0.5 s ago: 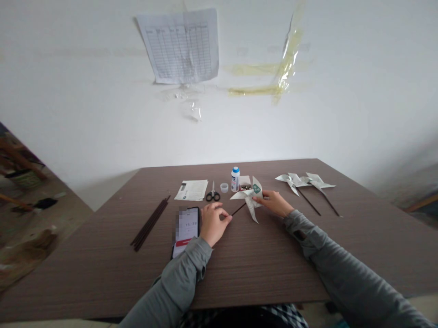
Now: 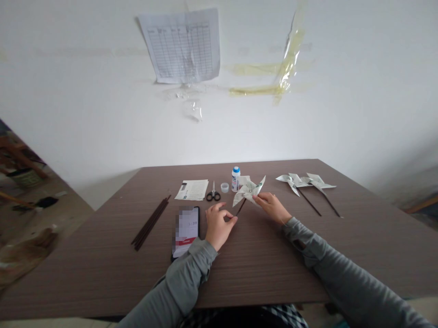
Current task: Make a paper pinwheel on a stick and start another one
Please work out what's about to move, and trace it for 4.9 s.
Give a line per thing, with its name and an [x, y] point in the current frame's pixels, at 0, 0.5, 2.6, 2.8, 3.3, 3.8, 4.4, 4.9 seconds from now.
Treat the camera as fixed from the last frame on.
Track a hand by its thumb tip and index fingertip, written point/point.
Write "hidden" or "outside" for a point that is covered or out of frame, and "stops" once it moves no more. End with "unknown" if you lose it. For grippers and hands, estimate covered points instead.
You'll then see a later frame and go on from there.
white paper pinwheel with green print on a brown stick: [247, 194] [251, 193] [251, 177] [249, 177] [252, 176] [268, 180] [269, 185] [271, 184]
left hand: [232, 218]/[233, 223] [241, 223]/[241, 225] [245, 220]/[249, 222] [245, 219]/[248, 221] [244, 221]/[248, 220] [244, 229]/[247, 217] stops

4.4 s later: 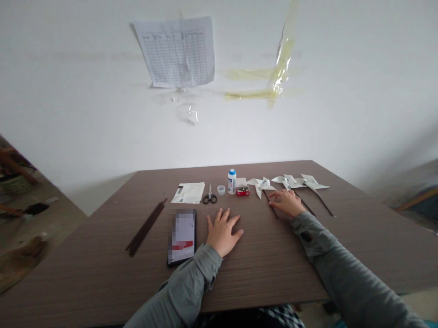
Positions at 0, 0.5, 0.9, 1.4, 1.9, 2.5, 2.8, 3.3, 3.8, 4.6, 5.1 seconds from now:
white paper pinwheel with green print on a brown stick: [263, 187] [266, 186] [273, 185] [281, 184] stops
white paper pinwheel on a brown stick: [290, 183] [290, 183] [291, 182] [298, 182] stops
white paper pinwheel on a brown stick: [312, 184] [312, 184] [312, 184] [320, 184] stops
left hand: [239, 232]/[240, 218] [239, 232]/[239, 217] [239, 232]/[240, 217] [239, 232]/[239, 217] [240, 232]/[240, 218] [238, 232]/[239, 218] [238, 232]/[239, 218] [212, 212]/[214, 206] [199, 202]/[200, 197] [201, 201]/[200, 200] [195, 196]/[198, 199]
right hand: [270, 203]/[268, 200] [273, 201]/[269, 198] [283, 200]/[279, 196] [294, 196]/[290, 194] [289, 195]/[285, 192] [246, 215]/[241, 206] stops

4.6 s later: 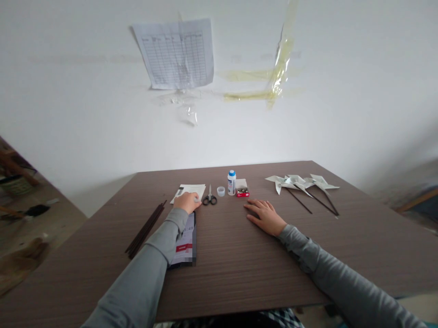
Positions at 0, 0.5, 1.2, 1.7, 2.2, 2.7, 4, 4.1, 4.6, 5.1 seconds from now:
printed paper square with a dark patch: [188, 192] [189, 191] [202, 201] [213, 211] [225, 216] [230, 217] stops
left hand: [199, 202]/[198, 201] [193, 197]/[196, 200] [206, 212]/[210, 217] [223, 226]/[228, 230] [227, 222]/[231, 216] [231, 226]/[234, 214] [225, 229]/[229, 216] [225, 229]/[231, 216] [224, 230]/[220, 215] [223, 230]/[221, 215]
right hand: [247, 216]/[241, 207] [247, 216]/[241, 207] [247, 216]/[241, 207] [246, 215]/[240, 207] [247, 214]/[241, 207] [238, 223]/[228, 212] [241, 224]/[229, 212] [239, 225]/[227, 215] [245, 221]/[237, 208] [244, 221]/[236, 209]

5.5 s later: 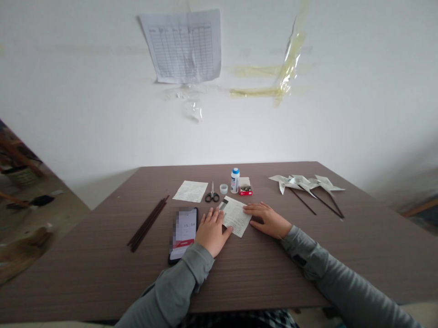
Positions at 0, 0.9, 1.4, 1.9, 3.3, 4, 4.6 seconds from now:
left hand: [226, 226]/[226, 213] [225, 223]/[230, 219] [229, 223]/[230, 222] [223, 219]/[226, 220] [227, 216]/[229, 220] [226, 215]/[229, 220] [225, 218]/[234, 215]
right hand: [249, 223]/[238, 213] [246, 222]/[241, 218] [249, 213]/[247, 219] [250, 210]/[247, 209] [250, 213]/[247, 217] stops

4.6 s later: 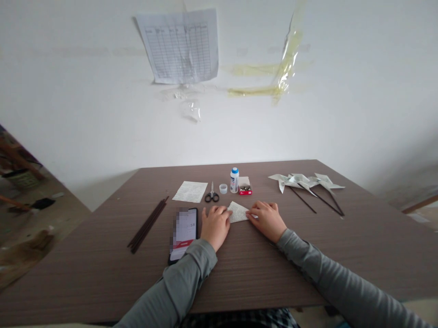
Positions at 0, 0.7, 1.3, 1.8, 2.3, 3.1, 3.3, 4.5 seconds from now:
left hand: [224, 218]/[232, 215] [231, 219]/[233, 217] [231, 220]/[233, 216] [231, 220]/[233, 217] [230, 220]/[232, 217] [230, 220]/[233, 218] [231, 220]/[233, 218] [235, 220]/[234, 217]
right hand: [249, 214]/[245, 218] [242, 217]/[246, 215] [250, 217]/[248, 209] [253, 216]/[251, 208] [259, 217]/[250, 204] [259, 211]/[248, 207] [252, 215]/[246, 211] [244, 219]/[240, 211]

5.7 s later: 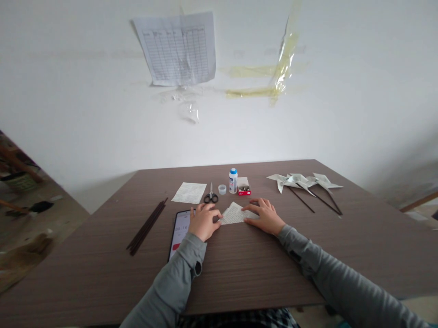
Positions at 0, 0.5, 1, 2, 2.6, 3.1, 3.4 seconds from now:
left hand: [217, 223]/[222, 221] [211, 225]/[218, 214] [211, 216]/[216, 207] [232, 222]/[232, 216] [220, 224]/[226, 218] [211, 224]/[221, 219] [210, 224]/[221, 217]
right hand: [243, 220]/[240, 211] [244, 220]/[240, 211] [243, 220]/[240, 211] [241, 221]/[239, 210] [257, 219]/[247, 213] [263, 219]/[248, 213] [260, 217]/[248, 214]

